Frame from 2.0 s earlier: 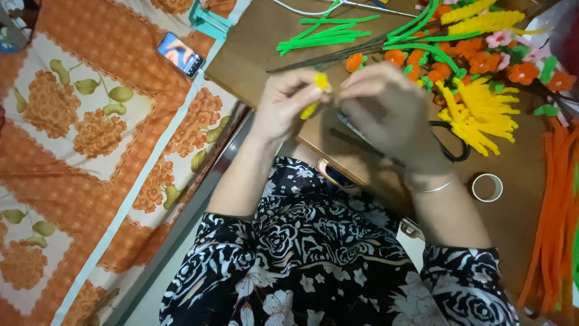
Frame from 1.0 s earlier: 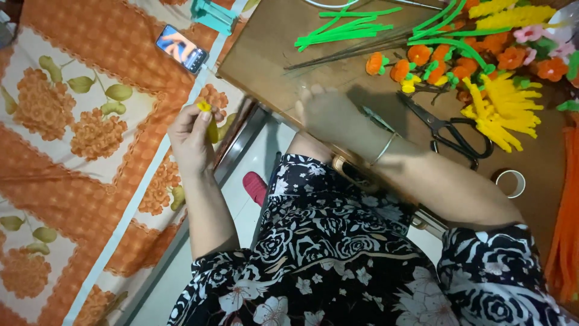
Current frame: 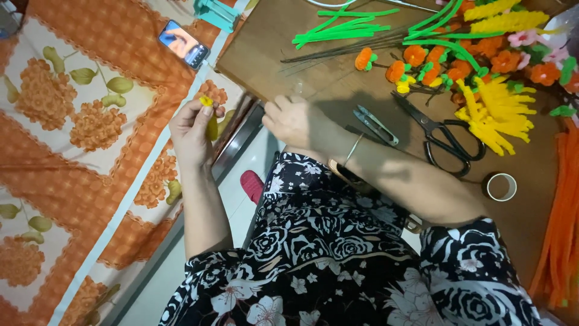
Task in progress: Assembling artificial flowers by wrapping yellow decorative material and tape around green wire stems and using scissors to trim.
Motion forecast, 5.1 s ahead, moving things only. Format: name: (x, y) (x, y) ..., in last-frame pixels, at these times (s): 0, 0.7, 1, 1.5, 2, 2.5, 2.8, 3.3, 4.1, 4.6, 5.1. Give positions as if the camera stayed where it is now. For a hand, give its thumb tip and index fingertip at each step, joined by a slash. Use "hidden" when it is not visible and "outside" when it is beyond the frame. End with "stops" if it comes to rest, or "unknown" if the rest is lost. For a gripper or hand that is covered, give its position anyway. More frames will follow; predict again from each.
yellow pipe-cleaner flower spike: (211, 120) (262, 114) (300, 111) (327, 113) (341, 105) (349, 102) (344, 106) (339, 113) (342, 116) (343, 120) (334, 100)
green wire stem: hidden hidden hidden (469, 78) (478, 81) (455, 65) (436, 57) (432, 54) (421, 52) (409, 52) (436, 54)
left hand: (210, 106)/(212, 104) (267, 106)/(269, 100) (308, 103)/(314, 99) (335, 108)/(342, 105) (339, 112)/(345, 106) (348, 109)/(353, 102) (347, 106)/(353, 100) (346, 99)/(353, 102) (352, 105)/(352, 102) (354, 105)/(353, 106) (351, 100)/(344, 92)
right hand: (272, 118)/(276, 122) outside/(396, 6) (407, 44)/(403, 58) (540, 60)/(501, 62) (524, 65)/(494, 70) (398, 80)/(395, 77) (384, 78)/(379, 79) (383, 74)/(380, 76) (372, 81)/(371, 83) (365, 88)/(365, 83) (363, 88)/(365, 85)

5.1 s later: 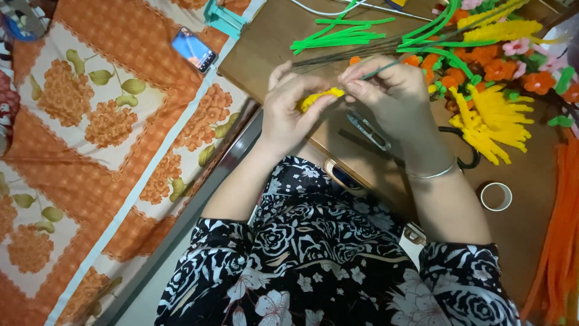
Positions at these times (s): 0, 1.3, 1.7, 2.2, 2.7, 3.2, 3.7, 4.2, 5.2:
yellow pipe-cleaner flower spike: (318, 98) (323, 101) (321, 118) (319, 120) (319, 118) (319, 120) (332, 102) (332, 97) (314, 102)
green wire stem: (414, 53) (418, 66) (418, 50) (422, 52) (419, 50) (419, 49) (419, 51) (423, 52) (438, 65)
left hand: (335, 98)/(328, 89) (332, 105)/(330, 99) (331, 103)/(338, 99) (329, 102)/(333, 98) (330, 98)/(342, 96) (330, 100)/(342, 101) (331, 100)/(340, 100) (334, 95)/(335, 100) (329, 99)/(324, 91)

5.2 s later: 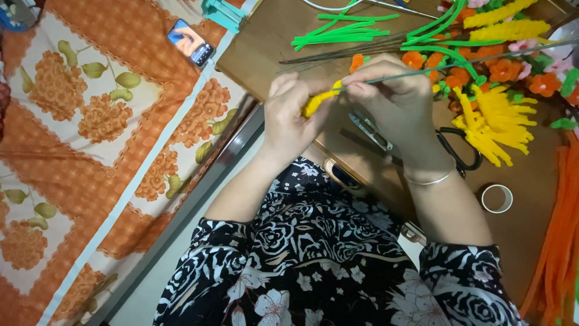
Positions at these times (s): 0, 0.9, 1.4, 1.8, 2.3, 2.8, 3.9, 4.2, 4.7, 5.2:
green wire stem: (448, 66) (440, 65) (400, 50) (390, 49) (400, 51) (438, 61) (419, 53) (406, 58) (383, 85) hidden
left hand: (333, 99)/(329, 90) (335, 101)/(330, 95) (330, 100)/(334, 94) (335, 106)/(339, 102) (338, 103)/(342, 99) (329, 107)/(335, 99) (333, 100)/(333, 92) (336, 101)/(338, 97) (334, 108)/(337, 109) (339, 101)/(336, 108)
right hand: (348, 82)/(346, 82) (352, 81)/(349, 84) (346, 90)/(345, 88) (346, 96)/(345, 95) (347, 100)/(348, 100) (363, 82)/(366, 85) (345, 82)/(350, 84) (342, 83)/(346, 87) (338, 110)/(338, 101) (339, 89)/(337, 88)

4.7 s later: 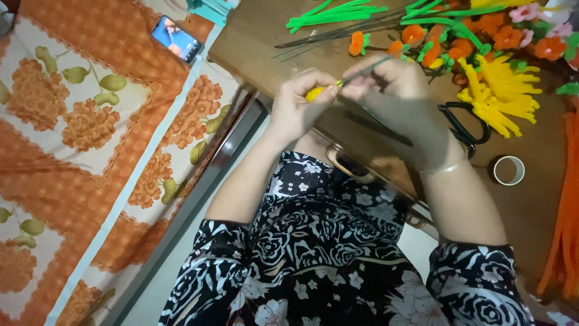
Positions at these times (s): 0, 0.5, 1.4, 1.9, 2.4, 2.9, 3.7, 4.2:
yellow pipe-cleaner flower spike: (317, 93) (320, 84) outside outside (345, 0) (358, 2) outside outside
green wire stem: (389, 59) hidden hidden hidden (361, 95) (357, 139) (286, 100) hidden
strip of brown floral tape: (380, 129) (380, 129) (380, 129) (380, 129) (380, 129) (380, 129) (380, 129) (369, 119)
left hand: (337, 90)/(340, 90) (342, 81)/(340, 89) (324, 21)/outside (346, 54)/(344, 52) (353, 62)/(353, 66) (358, 58)/(362, 68) (247, 17)/(243, 14) (249, 51)/(246, 59)
right hand: (342, 90)/(341, 81) (345, 63)/(342, 63) (362, 7)/(365, 3) (356, 65)/(358, 59) (361, 82)/(370, 68) (361, 81)/(372, 83) outside (365, 119)/(371, 111)

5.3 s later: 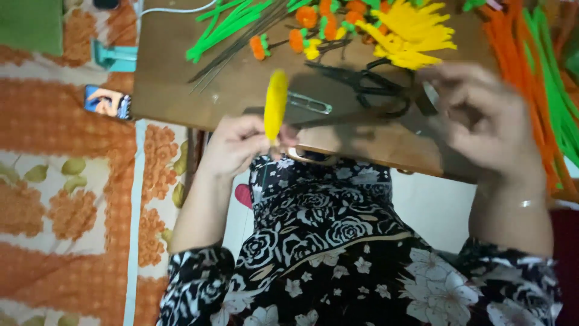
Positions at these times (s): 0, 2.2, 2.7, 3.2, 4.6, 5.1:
yellow pipe-cleaner flower spike: (275, 104) hidden (171, 72) (190, 65) (317, 88) (298, 66)
strip of brown floral tape: (353, 119) (293, 96) (207, 185) (142, 243) hidden hidden
roll of brown floral tape: (429, 98) (457, 76) hidden hidden (469, 96) (469, 96)
right hand: (432, 116)/(445, 118) (441, 84)/(445, 64) unknown

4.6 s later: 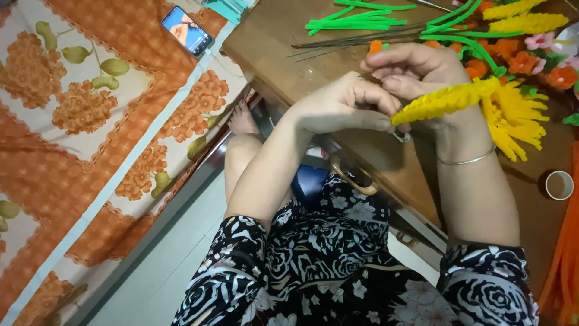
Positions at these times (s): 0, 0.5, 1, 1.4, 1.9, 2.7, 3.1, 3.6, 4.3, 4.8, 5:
yellow pipe-cleaner flower spike: (445, 101) (443, 71) (422, 15) (517, 11) outside outside outside outside (391, 32) (392, 41) (402, 36)
green wire stem: hidden hidden hidden hidden hidden (346, 73) (346, 79) (343, 86) (364, 134) (354, 168) (348, 180)
strip of brown floral tape: hidden hidden (371, 108) (380, 111) (366, 105) (463, 153) (461, 152) (461, 153) hidden hidden hidden
left hand: (392, 128)/(403, 124) (392, 111)/(397, 117) (379, 61)/(382, 66) (409, 43)/(410, 41) outside (316, 17)/(334, 20) (318, 23)/(335, 27) (320, 28)/(334, 35) (374, 92)/(385, 98) (364, 103)/(369, 105) (372, 107)/(376, 106)
right hand: (385, 86)/(373, 59) (392, 56)/(390, 59) (395, 58)/(416, 54) (436, 29)/(436, 50) (396, 58)/(411, 17) (353, 99)/(341, 92) (349, 102)/(336, 96) (345, 104)/(331, 101) (377, 69)/(378, 43) (373, 79)/(371, 38) (380, 76)/(381, 31)

